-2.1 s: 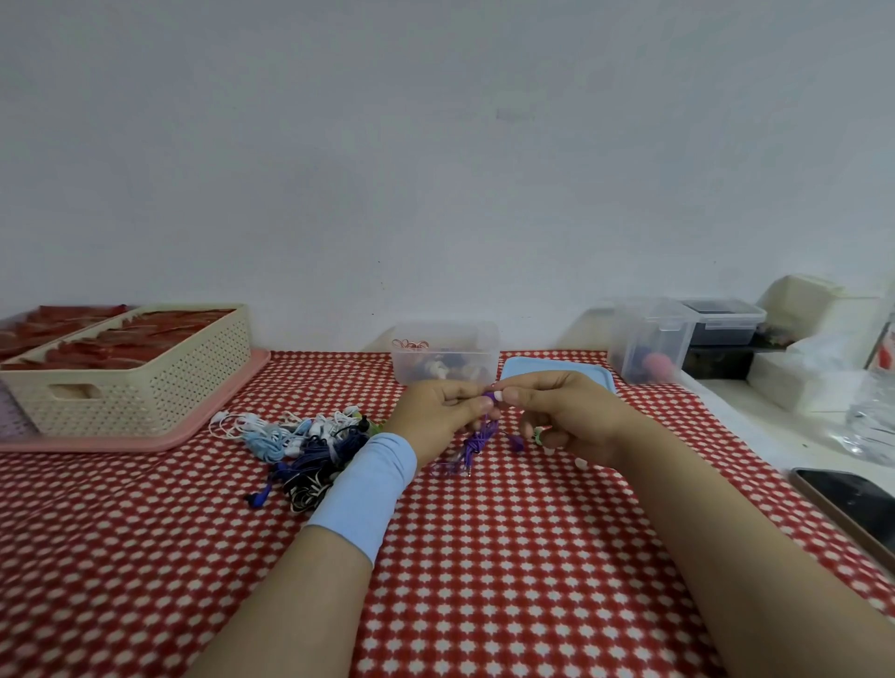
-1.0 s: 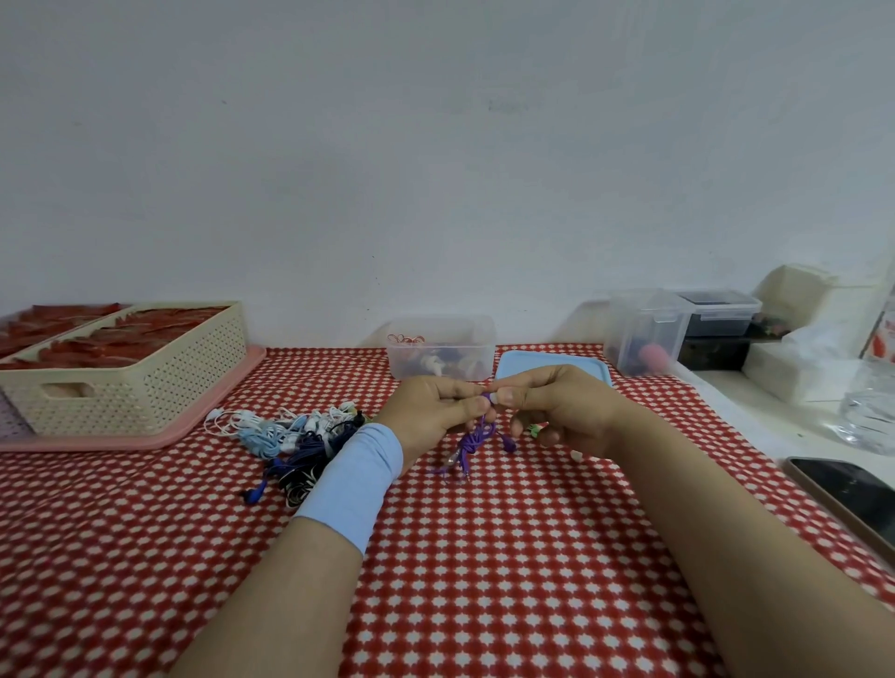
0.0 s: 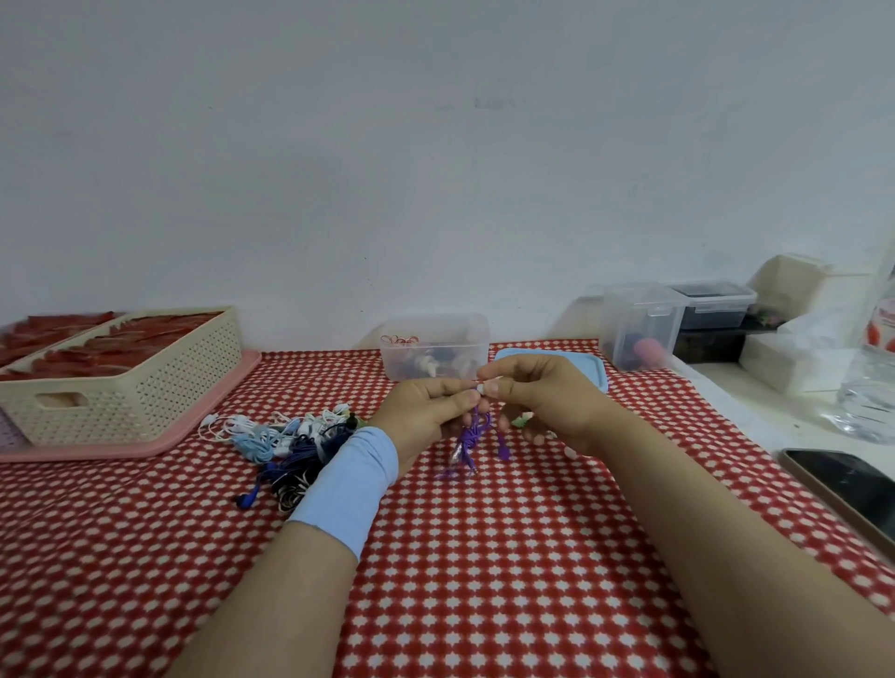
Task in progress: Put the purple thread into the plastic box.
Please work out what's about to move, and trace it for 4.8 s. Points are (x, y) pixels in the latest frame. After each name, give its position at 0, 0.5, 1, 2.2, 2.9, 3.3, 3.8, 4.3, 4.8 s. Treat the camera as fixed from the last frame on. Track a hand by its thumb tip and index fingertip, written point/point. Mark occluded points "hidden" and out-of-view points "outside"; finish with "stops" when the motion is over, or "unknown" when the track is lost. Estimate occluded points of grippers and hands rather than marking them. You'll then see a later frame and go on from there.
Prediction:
small white ear tip: (481, 389) (486, 395) (489, 404) (485, 409) (483, 395) (483, 397) (483, 392) (489, 409) (486, 399)
left hand: (475, 398)/(485, 389) (474, 400)/(483, 400) (479, 411)/(487, 409) (480, 416)/(489, 411) (477, 394)/(483, 406) (475, 396)/(483, 400) (474, 393)/(482, 396) (480, 413)/(487, 414) (479, 403)/(487, 399)
right hand: (485, 387)/(479, 382) (491, 396)/(479, 391) (491, 405)/(481, 410) (489, 405)/(478, 406) (487, 403)/(479, 390) (482, 398)/(478, 390) (489, 389)/(475, 384) (492, 409)/(481, 409) (490, 398)/(476, 397)

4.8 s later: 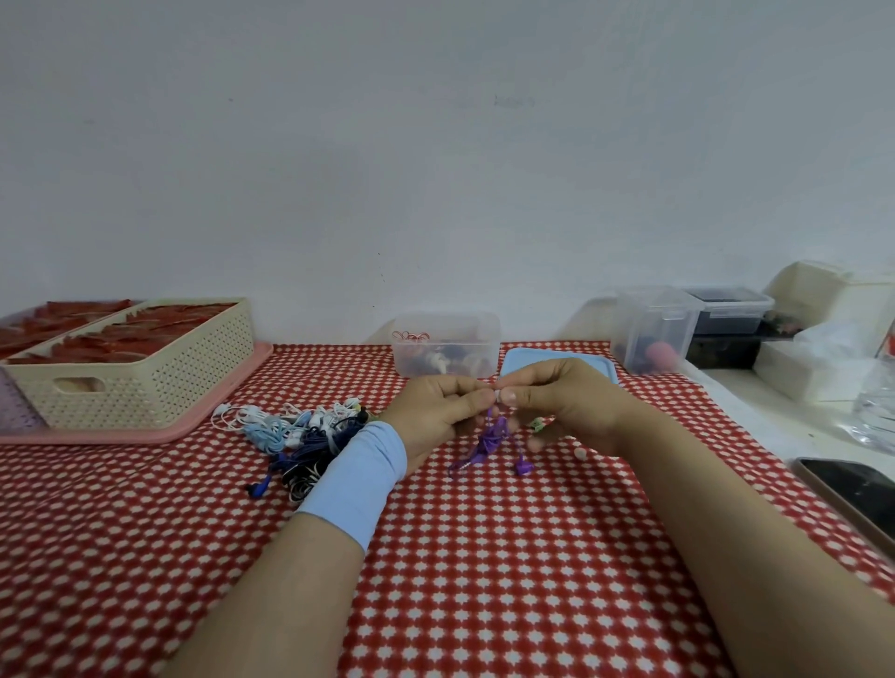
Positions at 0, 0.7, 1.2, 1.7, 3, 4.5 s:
left hand: (491, 401)/(499, 397) (490, 393)/(485, 386) (492, 392)/(497, 390) (492, 394)/(504, 392) (485, 420)/(491, 401) (507, 420)/(511, 417)
right hand: (502, 397)/(488, 395) (501, 393)/(489, 384) (507, 379)/(489, 387) (503, 388)/(491, 396) (536, 416)/(527, 413) (514, 392)/(513, 397)

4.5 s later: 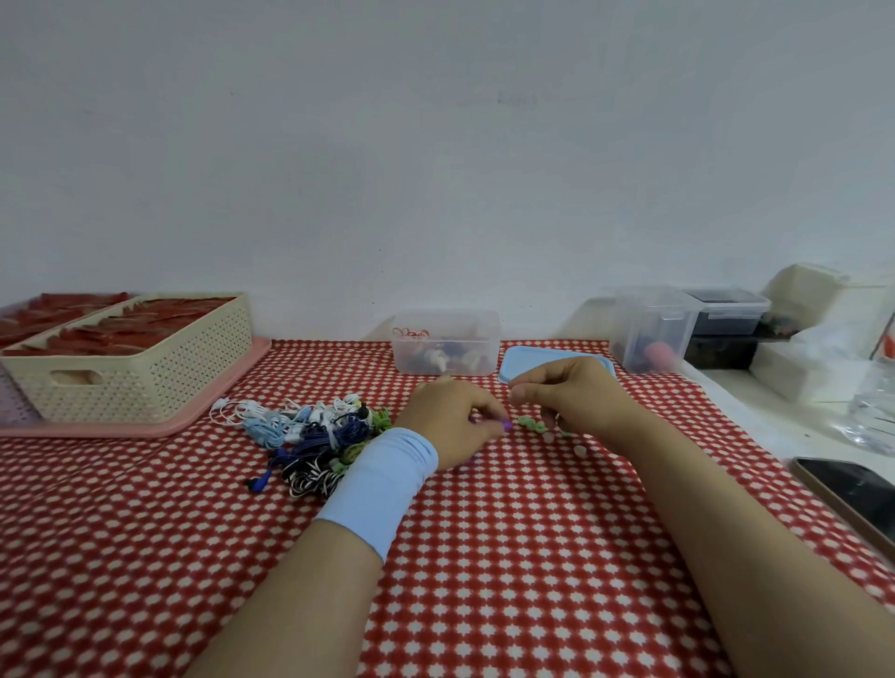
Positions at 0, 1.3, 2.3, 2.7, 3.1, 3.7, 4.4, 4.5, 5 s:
left hand: (507, 417)/(511, 415) (492, 392)/(506, 386) (488, 397)/(498, 392) (493, 392)/(501, 391) (493, 387)/(505, 389) (488, 382)/(495, 388) (488, 391)/(500, 395) stops
right hand: (515, 389)/(513, 394) (512, 384)/(493, 384) (510, 384)/(501, 391) (508, 388)/(492, 393) (509, 383)/(493, 386) (503, 385)/(492, 381) (505, 392)/(492, 396) stops

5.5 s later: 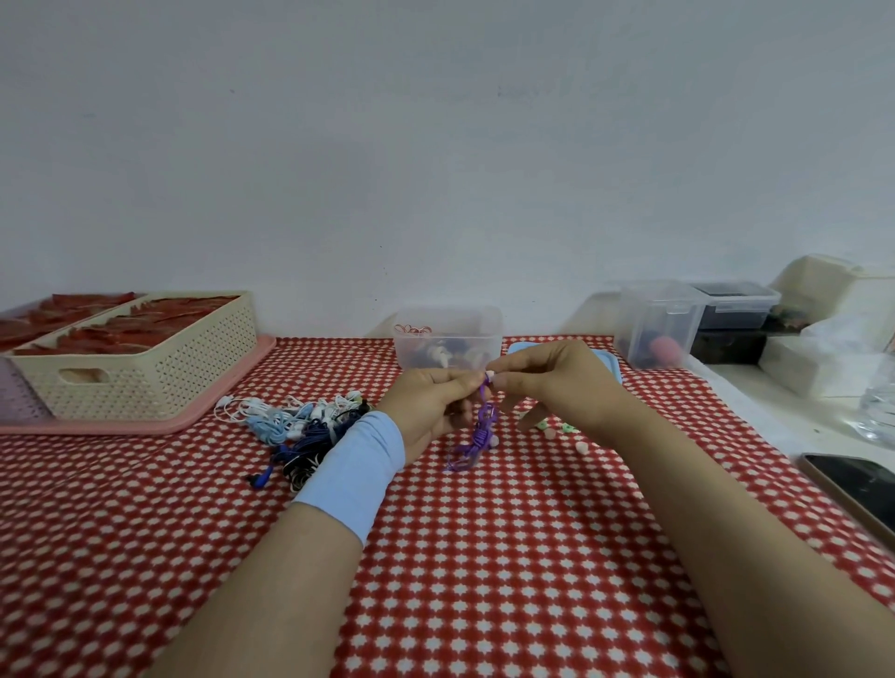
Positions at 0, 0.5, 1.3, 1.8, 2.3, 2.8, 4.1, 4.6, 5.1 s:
left hand: (482, 379)/(493, 385) (482, 360)/(490, 358) (476, 363)/(487, 353) (487, 372)/(495, 376) (486, 379)/(492, 376) (484, 377)/(492, 380) (490, 391)/(503, 392) (491, 381)/(507, 381) (482, 368)/(493, 373)
right hand: (495, 380)/(487, 377) (494, 359)/(495, 372) (500, 363)/(489, 362) (494, 374)/(490, 366) (495, 381)/(489, 369) (491, 381)/(484, 373) (501, 391)/(486, 396) (502, 383)/(493, 386) (496, 372)/(485, 367)

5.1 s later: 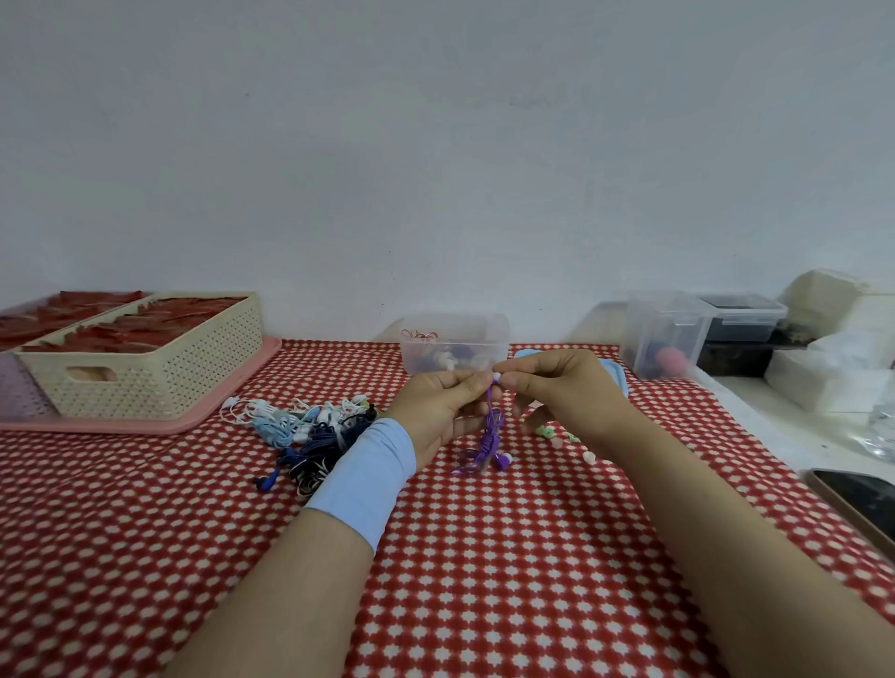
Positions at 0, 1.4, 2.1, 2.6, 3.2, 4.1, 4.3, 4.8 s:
purple earphone cord bundle: (488, 442) (492, 462) (488, 448) (490, 454) stops
small white ear tip: (496, 376) (508, 407) (500, 390) (503, 390) (494, 386) (504, 393) stops
left hand: (490, 375)/(500, 380) (503, 401)/(512, 408) (490, 381)/(504, 391) (494, 387)/(506, 391) (492, 393)/(498, 390) (496, 394)/(505, 394) stops
right hand: (504, 379)/(493, 375) (511, 413)/(505, 410) (502, 393)/(492, 386) (500, 395)/(494, 385) (500, 389)/(494, 384) (507, 394)/(495, 395) stops

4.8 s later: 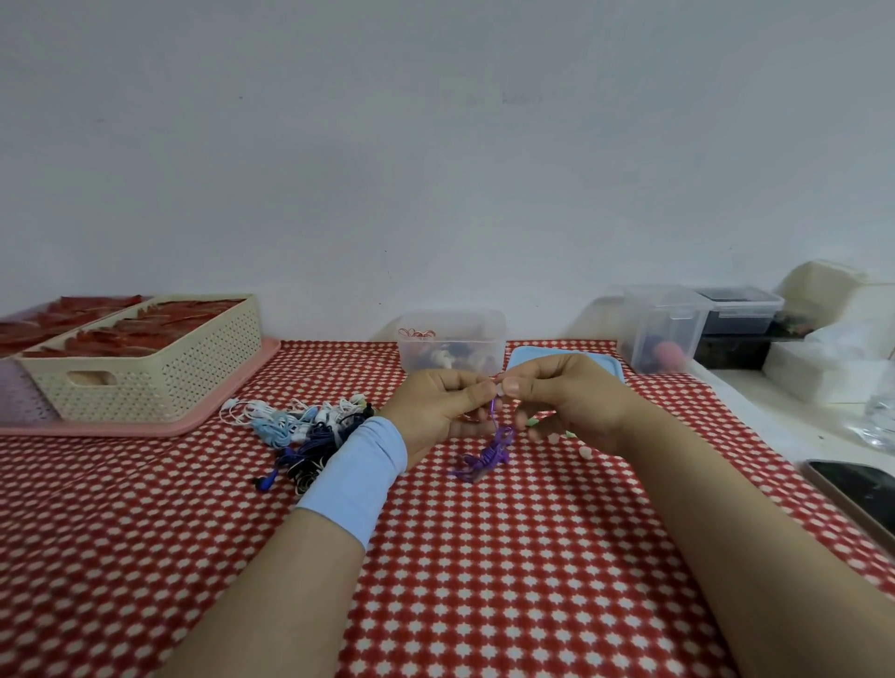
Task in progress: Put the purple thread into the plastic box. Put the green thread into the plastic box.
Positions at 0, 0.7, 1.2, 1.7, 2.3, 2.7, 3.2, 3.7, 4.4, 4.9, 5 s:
purple earphone cord bundle: (491, 454) (470, 435) (467, 434) (474, 437) (468, 429) (456, 395) (455, 298) (454, 321) (445, 323) (438, 325) (438, 325)
small white ear tip: (499, 389) (470, 369) (460, 372) (467, 381) hidden hidden hidden hidden hidden hidden hidden
left hand: (492, 389)/(501, 390) (469, 376)/(474, 358) (471, 388)/(468, 364) (473, 394)/(472, 379) (485, 457)/(461, 398) (448, 398)/(462, 382) (437, 301)/(448, 288) (434, 321)/(447, 305) (403, 320)/(414, 322) (372, 398)/(374, 392) (367, 396)/(374, 391)
right hand: (502, 386)/(494, 392) (484, 448)/(475, 434) (499, 422)/(486, 419) (504, 429)/(490, 422) (495, 428)/(478, 398) (464, 393)/(455, 374) (480, 306)/(478, 317) (470, 314)/(467, 320) (422, 320)/(413, 326) (372, 434)/(389, 427) (384, 428)/(395, 421)

